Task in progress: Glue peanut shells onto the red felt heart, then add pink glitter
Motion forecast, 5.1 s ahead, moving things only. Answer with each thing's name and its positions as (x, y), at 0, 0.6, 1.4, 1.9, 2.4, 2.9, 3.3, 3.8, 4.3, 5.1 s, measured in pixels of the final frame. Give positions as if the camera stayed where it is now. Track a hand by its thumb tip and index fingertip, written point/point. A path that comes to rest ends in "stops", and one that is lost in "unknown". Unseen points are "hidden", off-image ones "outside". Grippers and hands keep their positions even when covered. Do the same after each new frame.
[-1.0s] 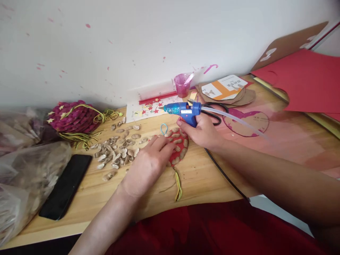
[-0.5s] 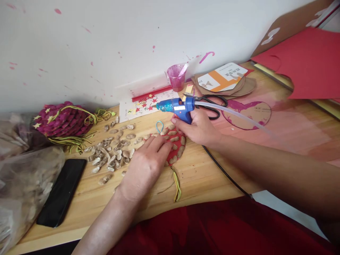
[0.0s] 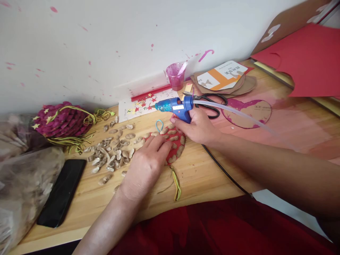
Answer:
blue hot glue gun: (178, 107) (178, 107) (178, 107) (178, 107) (178, 107) (178, 107) (177, 106) (178, 106) (178, 106) (184, 101)
peanut shell half: hidden hidden hidden hidden hidden hidden (155, 145) (155, 148) (156, 148) (137, 135)
left hand: (171, 151)/(174, 146) (170, 151)/(175, 149) (169, 144)/(174, 144) (171, 144)/(176, 148) (171, 144)/(176, 149) (166, 144)/(173, 142) (149, 144)/(154, 143) (149, 144)/(150, 146) (151, 146)/(156, 147) (152, 147)/(156, 151)

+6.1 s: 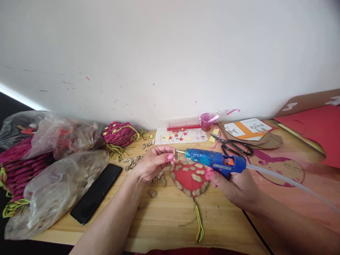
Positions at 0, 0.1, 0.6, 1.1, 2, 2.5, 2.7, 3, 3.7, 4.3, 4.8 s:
blue hot glue gun: (219, 161) (219, 162) (217, 162) (217, 161) (217, 160) (217, 160) (217, 160) (216, 160) (211, 150) (209, 146) (196, 156)
peanut shell half: (176, 154) (176, 155) (176, 156) (176, 156) (176, 157) (176, 156) (176, 156) (174, 154) (178, 158) (207, 188) (212, 204)
left hand: (174, 156)/(173, 155) (174, 156)/(173, 155) (174, 157)/(173, 156) (175, 157)/(174, 155) (175, 158)/(174, 155) (175, 157)/(174, 156) (174, 157)/(174, 155) (173, 155)/(172, 155) (175, 159)/(176, 158) (207, 191)/(206, 186) (211, 209)/(209, 197)
right hand: (206, 171)/(206, 175) (206, 171)/(207, 175) (205, 170)/(215, 182) (206, 170)/(215, 181) (208, 168)/(213, 178) (207, 167)/(216, 180) (207, 167)/(216, 180) (206, 168)/(211, 177) (210, 156)/(211, 163) (210, 150)/(201, 151) (196, 162)/(188, 163)

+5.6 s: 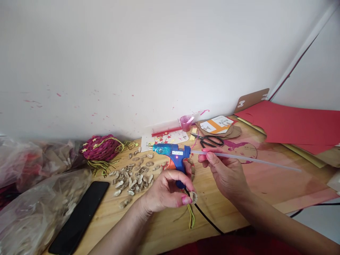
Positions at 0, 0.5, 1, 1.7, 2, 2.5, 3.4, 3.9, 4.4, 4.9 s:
blue hot glue gun: (175, 153) (175, 153) (179, 154) (194, 132) (191, 139) (191, 148) (192, 155) stops
peanut shell half: (194, 197) (191, 195) (191, 195) (159, 160) (154, 150) (157, 150) (155, 150) stops
left hand: (193, 205)/(192, 195) (188, 201)/(189, 191) (189, 202)/(190, 193) (157, 162)/(160, 161) (151, 152)/(154, 155) (155, 151)/(157, 153) (153, 151)/(155, 152) (153, 151)/(155, 153) (152, 151)/(153, 154) (151, 151)/(153, 155)
right hand: (207, 153)/(205, 150) (206, 153)/(204, 151) (185, 165)/(181, 166) (190, 137)/(191, 142) (183, 148)/(188, 150) (182, 159)/(193, 169) (184, 165)/(185, 169) (185, 165)/(182, 165) (186, 164)/(191, 170) (185, 163)/(186, 166)

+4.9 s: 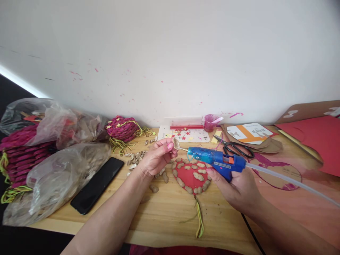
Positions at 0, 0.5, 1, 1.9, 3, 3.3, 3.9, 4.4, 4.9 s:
blue hot glue gun: (219, 160) (219, 160) (220, 154) (216, 146) hidden hidden (215, 146) stops
peanut shell half: (176, 144) (177, 144) (178, 146) (188, 173) stops
left hand: (173, 144)/(173, 149) (174, 145)/(175, 147) (177, 148)/(176, 149) (186, 174)/(187, 175) (185, 172)/(185, 173) (185, 172)/(185, 173) (182, 164)/(183, 168) (182, 169)/(184, 173) (181, 170)/(183, 172)
right hand: (208, 168)/(207, 171) (208, 167)/(210, 173) (209, 161)/(211, 168) (206, 150)/(209, 155) unknown

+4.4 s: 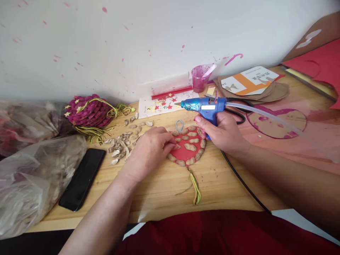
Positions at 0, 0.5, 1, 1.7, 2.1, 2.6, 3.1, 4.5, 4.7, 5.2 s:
left hand: (172, 143)/(175, 146) (171, 144)/(174, 146) (170, 144)/(173, 146) (158, 149)/(172, 142) (170, 160)/(178, 145) (178, 158)/(177, 149) stops

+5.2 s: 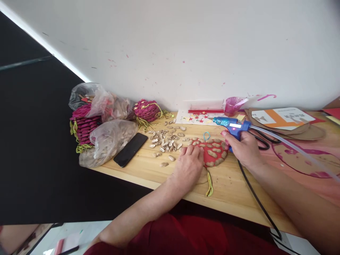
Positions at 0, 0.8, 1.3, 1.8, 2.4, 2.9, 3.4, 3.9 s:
left hand: (200, 158)/(201, 151) (164, 145)/(168, 142) (167, 139)/(167, 137) (177, 130)/(178, 129) (180, 129)/(181, 130) (178, 136)/(180, 136) (179, 137)/(180, 137) (177, 127)/(177, 132)

